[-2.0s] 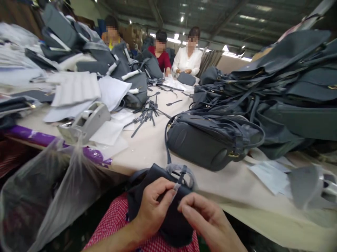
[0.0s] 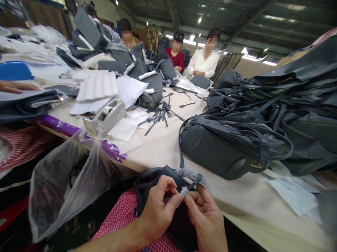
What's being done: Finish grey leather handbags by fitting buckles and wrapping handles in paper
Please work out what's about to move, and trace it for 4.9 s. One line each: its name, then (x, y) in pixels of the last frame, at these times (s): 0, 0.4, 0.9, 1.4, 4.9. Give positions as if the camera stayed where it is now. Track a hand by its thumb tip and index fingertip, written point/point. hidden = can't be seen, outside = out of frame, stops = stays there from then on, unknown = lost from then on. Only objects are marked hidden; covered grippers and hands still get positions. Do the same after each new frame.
white wrapping paper strip: (183, 193) (183, 197) (183, 203) (183, 201) hidden
left hand: (177, 195)/(175, 193) (185, 198)/(175, 194) (185, 201)/(174, 197) (183, 198)/(175, 196) (164, 133)/(165, 126)
right hand: (186, 192)/(189, 183) (189, 191)/(187, 182) (199, 197)/(189, 189) (209, 194)/(192, 182) (173, 101)/(175, 99)

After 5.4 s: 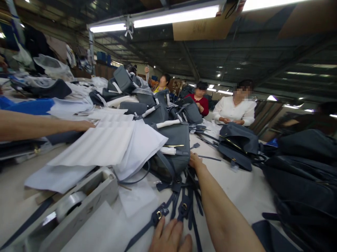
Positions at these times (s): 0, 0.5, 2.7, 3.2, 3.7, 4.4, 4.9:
bunch of grey buckle straps: (182, 198) outside outside stops

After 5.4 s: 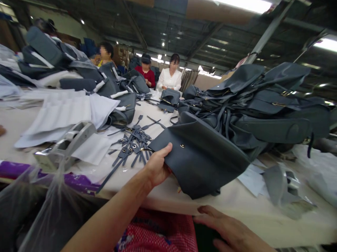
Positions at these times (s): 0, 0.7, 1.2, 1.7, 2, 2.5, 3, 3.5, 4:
grey leather handbag with gold buckle: (203, 155) (195, 146) (203, 151) (204, 148) (207, 149) (203, 146) (205, 147) (204, 148) (203, 150)
left hand: (172, 144)/(177, 145) (184, 180)/(183, 185) (167, 131)/(162, 131) (173, 135)/(173, 140) (169, 139)/(171, 141) (164, 134)/(158, 144) (160, 138)/(162, 138) (155, 142)/(160, 146) (154, 144)/(157, 149)
right hand: (211, 248)/(195, 226) (221, 161)/(228, 173) (227, 167)/(234, 181) unknown

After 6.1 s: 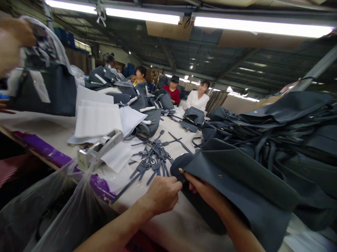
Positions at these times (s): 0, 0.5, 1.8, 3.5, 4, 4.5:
grey leather handbag with gold buckle: (234, 189) (236, 191) (237, 191) hidden (219, 157) (281, 214)
left hand: (175, 194)/(178, 196) (184, 174)/(181, 172) (178, 163)/(174, 175) (203, 202)/(199, 175) (175, 148)/(176, 140) (222, 201)/(243, 191)
right hand: (185, 170)/(191, 188) (188, 169)/(196, 182) (190, 174)/(202, 188) unknown

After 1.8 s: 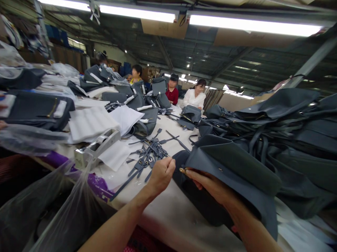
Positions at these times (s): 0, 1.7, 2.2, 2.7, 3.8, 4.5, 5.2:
grey leather handbag with gold buckle: (229, 183) hidden (210, 151) (266, 201) (239, 180) (237, 182) (230, 179)
left hand: (174, 160)/(170, 172) (197, 195)/(194, 171) (169, 144)/(171, 137) (214, 193)/(234, 182) (234, 213)/(205, 192) (226, 220)/(201, 190) (212, 194)/(193, 186)

